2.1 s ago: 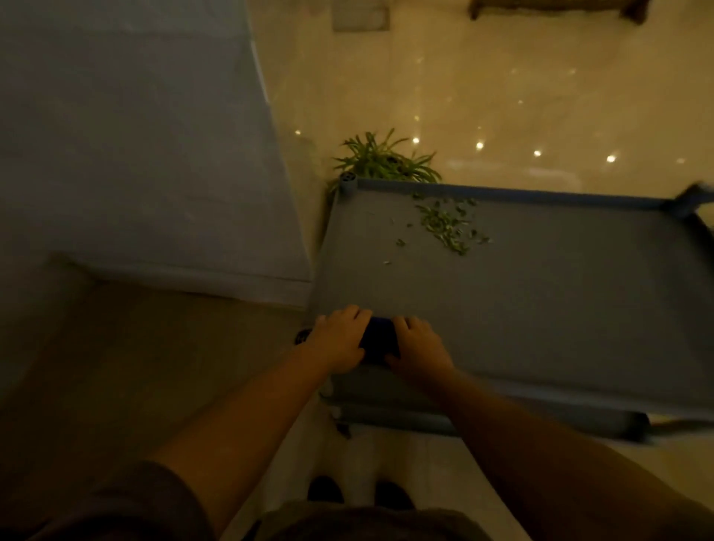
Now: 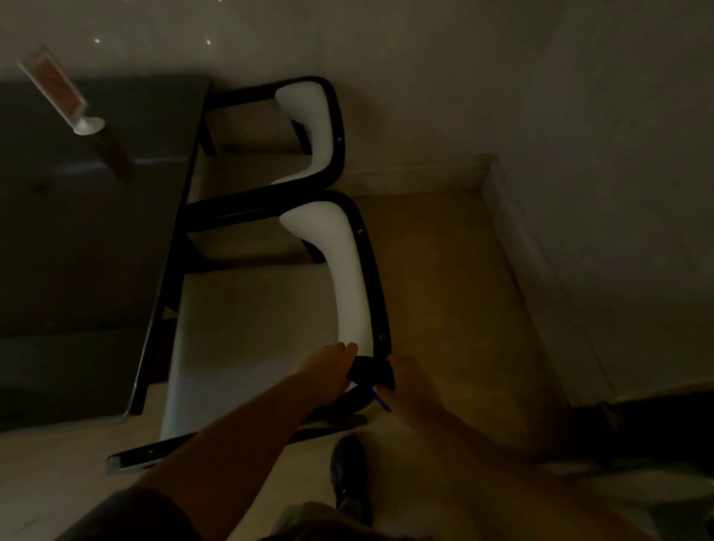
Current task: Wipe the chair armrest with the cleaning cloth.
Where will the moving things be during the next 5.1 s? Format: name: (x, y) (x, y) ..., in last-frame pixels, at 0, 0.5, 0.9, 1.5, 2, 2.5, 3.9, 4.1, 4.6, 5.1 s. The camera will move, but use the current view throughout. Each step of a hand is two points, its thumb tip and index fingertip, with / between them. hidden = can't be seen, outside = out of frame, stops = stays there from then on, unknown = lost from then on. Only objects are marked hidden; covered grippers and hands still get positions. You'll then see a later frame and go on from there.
dark blue cleaning cloth: (371, 371) (381, 371) (386, 320) (357, 212) (331, 179) (341, 187) (376, 378) (377, 375) (374, 305) (352, 220)
left hand: (348, 371)/(348, 361) (364, 377)/(354, 354) (370, 329)/(362, 316) (348, 218)/(338, 214) (327, 185)/(312, 184) (330, 195)/(326, 188) (357, 391)/(354, 378) (362, 384)/(357, 373) (368, 319)/(358, 319) (346, 228)/(342, 233)
right hand: (377, 380)/(384, 362) (379, 373)/(396, 366) (385, 320)/(402, 314) (359, 212)/(368, 209) (335, 179)/(341, 175) (346, 187)/(350, 182) (378, 379)/(387, 374) (380, 375)/(386, 368) (380, 299)/(382, 296) (358, 217)/(358, 212)

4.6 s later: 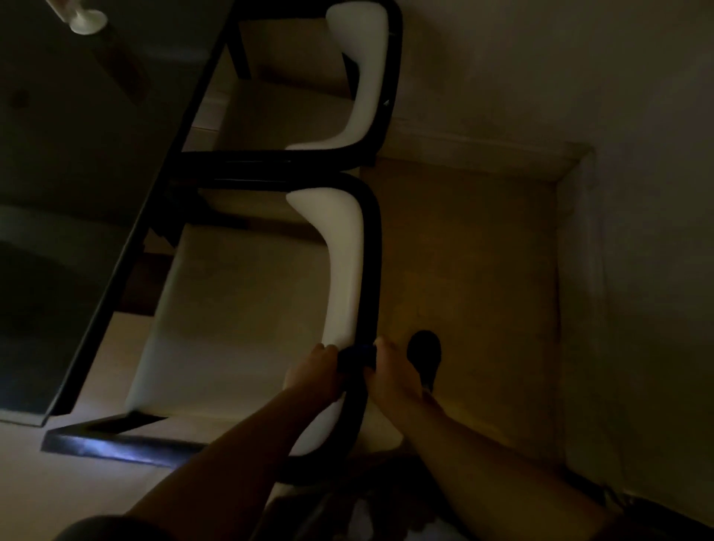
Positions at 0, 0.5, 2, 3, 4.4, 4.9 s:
dark blue cleaning cloth: (357, 358) (367, 230) (393, 86) outside (380, 115) (370, 134)
left hand: (344, 374)/(333, 366) (355, 240)/(349, 244) (380, 89)/(370, 92) outside (367, 119)/(363, 131) (351, 141)/(351, 149)
right hand: (364, 356)/(370, 348) (374, 229)/(377, 221) (398, 83)/(406, 89) outside (388, 114)/(390, 117) (378, 129)/(385, 133)

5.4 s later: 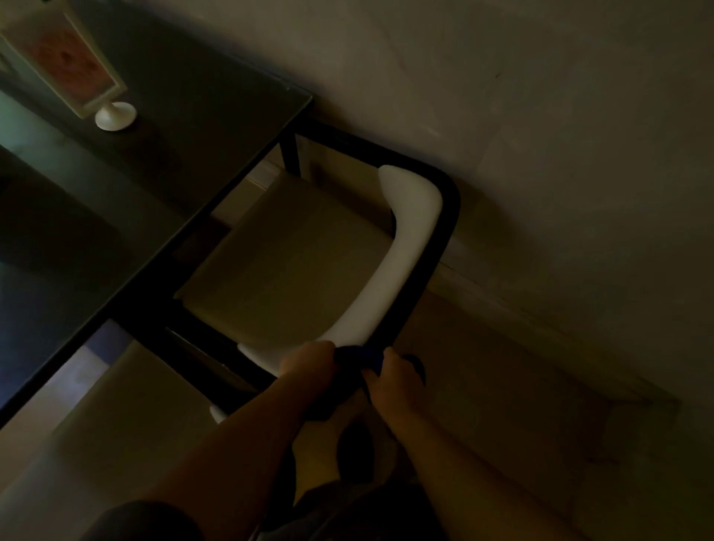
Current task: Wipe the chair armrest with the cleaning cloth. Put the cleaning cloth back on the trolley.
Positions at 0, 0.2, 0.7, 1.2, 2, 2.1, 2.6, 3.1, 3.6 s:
dark blue cleaning cloth: (358, 359) (367, 346) (363, 352) (275, 465) outside outside hidden hidden hidden
left hand: (331, 356)/(327, 360) (340, 348)/(337, 343) (339, 361)/(335, 365) (267, 495)/(260, 502) outside outside unknown
right hand: (364, 362)/(376, 360) (377, 348)/(388, 343) (371, 353)/(381, 348) (296, 456)/(297, 439) outside outside unknown

